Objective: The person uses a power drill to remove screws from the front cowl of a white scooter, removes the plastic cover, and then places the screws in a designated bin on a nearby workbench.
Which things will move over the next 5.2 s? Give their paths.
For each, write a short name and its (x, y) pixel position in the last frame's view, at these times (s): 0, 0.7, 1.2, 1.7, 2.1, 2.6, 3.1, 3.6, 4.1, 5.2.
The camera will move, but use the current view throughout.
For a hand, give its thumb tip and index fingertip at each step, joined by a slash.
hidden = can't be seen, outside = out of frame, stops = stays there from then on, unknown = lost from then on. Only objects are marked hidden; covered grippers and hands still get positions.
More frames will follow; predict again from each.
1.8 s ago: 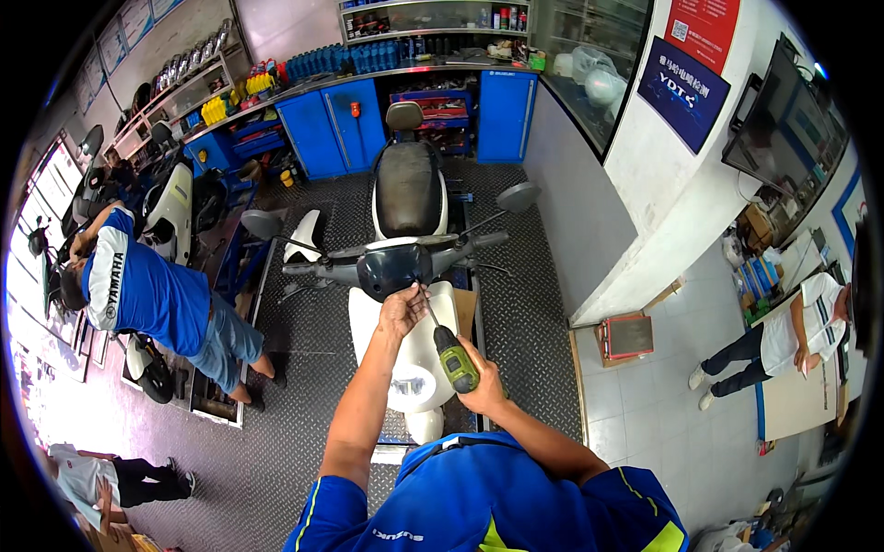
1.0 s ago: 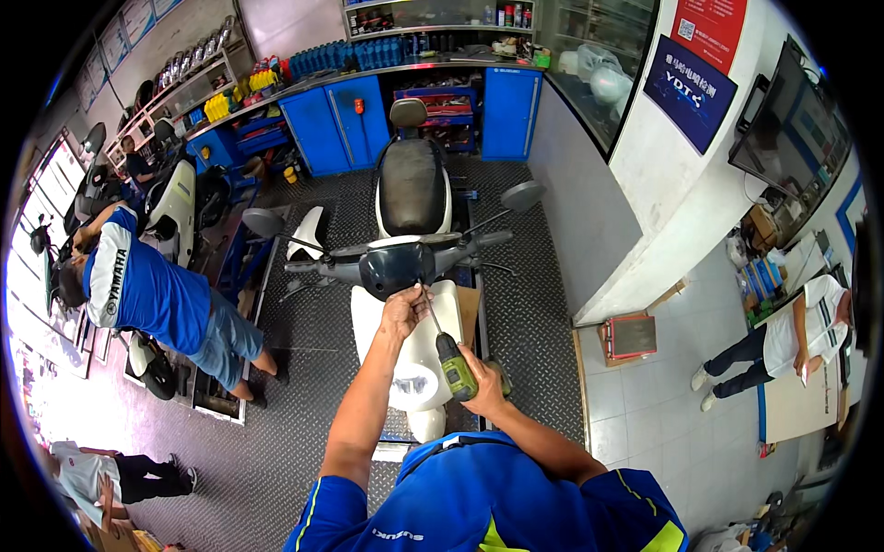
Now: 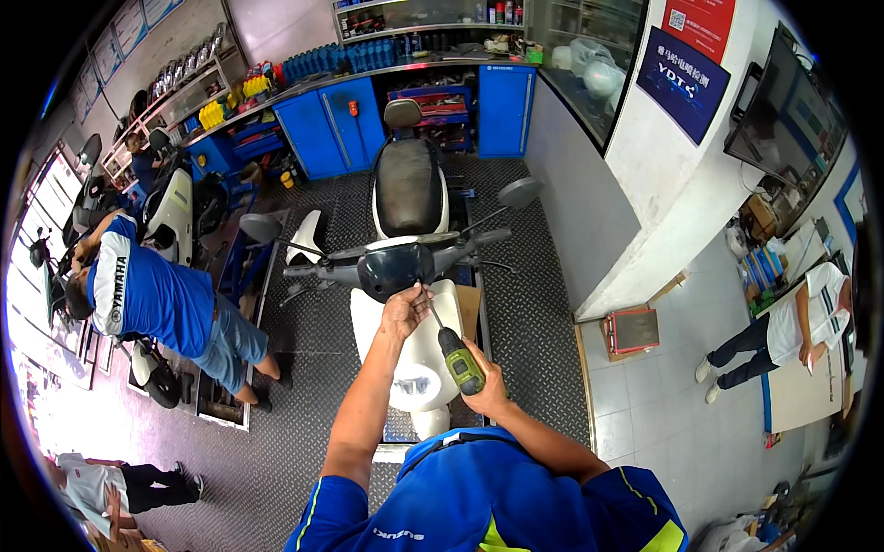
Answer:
green cordless power drill: (461, 363) (458, 360) (457, 360) (459, 361) (462, 361) (423, 405) (386, 387) (384, 388) (385, 388) (378, 387)
left hand: (418, 282)/(426, 287) (416, 279)/(424, 282) (415, 279)/(423, 282) (415, 282)/(422, 284) (413, 282)/(421, 286) (383, 304)/(393, 305) (375, 289)/(384, 296) stops
right hand: (461, 376)/(466, 338) (455, 377)/(464, 333) (452, 375)/(463, 332) (455, 376)/(465, 333) (455, 378)/(465, 335) (426, 428)/(426, 374) (393, 406)/(393, 355) (387, 408)/(391, 356) stops

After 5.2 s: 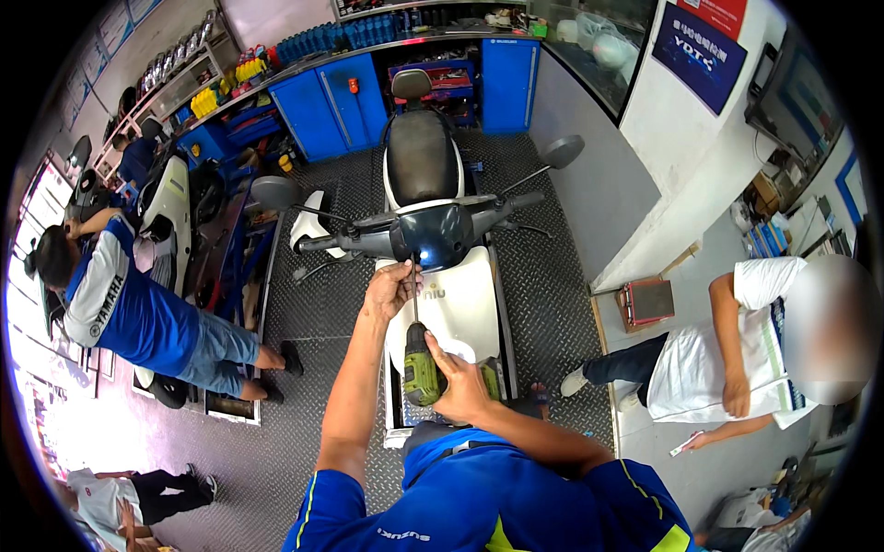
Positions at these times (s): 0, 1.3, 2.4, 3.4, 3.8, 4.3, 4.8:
green cordless power drill: (420, 367) (417, 359) (430, 350) (419, 358) (419, 362) (424, 368) (441, 392)
left hand: (408, 262)/(417, 270) (395, 245)/(406, 248) (404, 242)/(411, 248) (402, 250)/(414, 253) (403, 250)/(414, 257) stops
right hand: (427, 391)/(430, 330) (414, 375)/(434, 325) (421, 365)/(448, 320) (411, 371)/(439, 328) (410, 376)/(439, 331) (414, 382)/(441, 338) (433, 402)/(456, 360)

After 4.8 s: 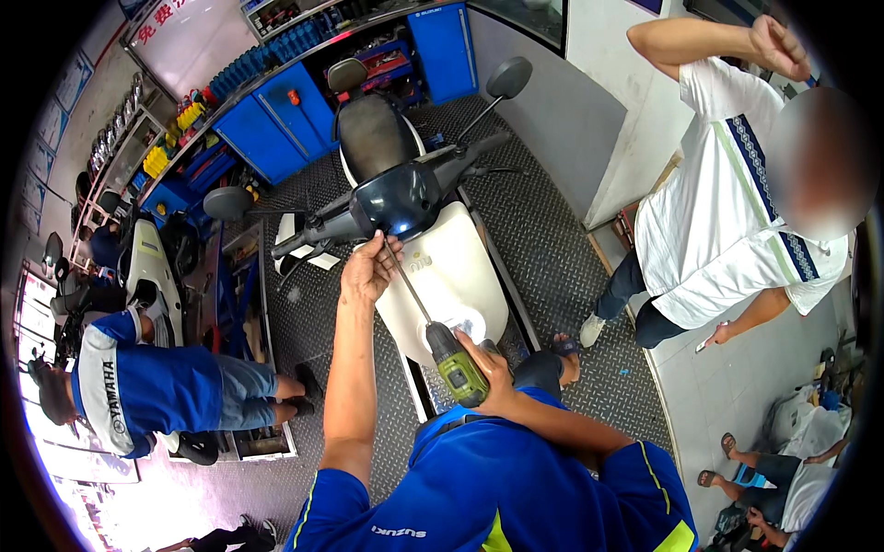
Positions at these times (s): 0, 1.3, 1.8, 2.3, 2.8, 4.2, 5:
green cordless power drill: (457, 367) (495, 304) (491, 308) (491, 307) (491, 310) (492, 308) (498, 321)
left hand: (375, 230)/(391, 238) (420, 215)/(430, 217) (420, 214)/(430, 218) (421, 215)/(431, 217) (422, 216)/(432, 219) (421, 216)/(432, 219) (425, 220)/(437, 225)
right hand: (452, 381)/(463, 329) (487, 319)/(495, 270) (481, 330)/(493, 271) (479, 330)/(492, 271) (485, 328)/(491, 274) (487, 323)/(493, 273) (489, 334)/(499, 286)

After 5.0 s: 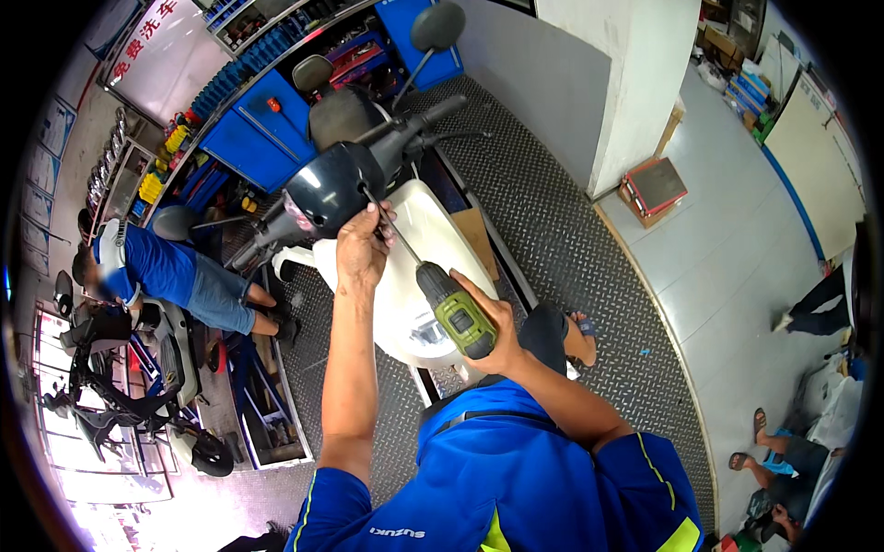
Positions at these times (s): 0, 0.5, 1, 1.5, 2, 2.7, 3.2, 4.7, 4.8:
green cordless power drill: (459, 312) (442, 308) (432, 297) (431, 290) (432, 298) (440, 289) (456, 276) (594, 242) (623, 218)
glossy black plastic cowl cover: (333, 188) (333, 188) (333, 188) (333, 188) (333, 188) (335, 190) (336, 197) (391, 253) (396, 265)
left hand: (369, 204)/(385, 207) (356, 197)/(371, 197) (354, 190)/(367, 190) (356, 202)/(375, 207) (351, 207)/(379, 209) (366, 215)/(375, 214) (378, 226)/(370, 213) (422, 264)/(403, 241) (426, 275)/(406, 254)
right hand: (451, 328)/(454, 269) (437, 328)/(449, 263) (430, 319)/(438, 253) (430, 317)/(432, 245) (424, 326)/(434, 249) (441, 317)/(441, 240) (445, 304)/(451, 231) (598, 271)/(562, 221) (630, 248)/(587, 201)

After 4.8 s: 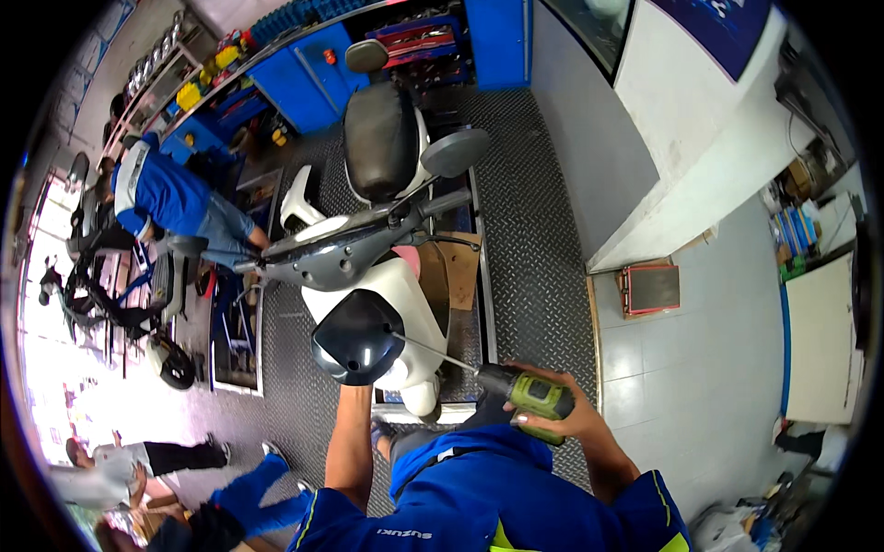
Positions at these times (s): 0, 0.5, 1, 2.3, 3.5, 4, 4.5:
green cordless power drill: (530, 393) (521, 358) (459, 363) (493, 346) (452, 373) (409, 403) (396, 375)
glossy black plastic cowl cover: (358, 337) (354, 370) (367, 419) (387, 421) (371, 424) (347, 413) (354, 328)
left hand: (386, 335)/(374, 315) (389, 358)/(379, 345) (388, 378)/(420, 366) (372, 419)/(365, 414) (346, 388)/(363, 386) (335, 343)/(355, 347) (359, 253)/(373, 261)
right hand: (520, 417)/(513, 365) (497, 387)/(498, 338) (439, 399)/(447, 356) (478, 388)/(462, 354) (430, 413)/(434, 353) (388, 430)/(401, 375) (389, 393)/(394, 342)

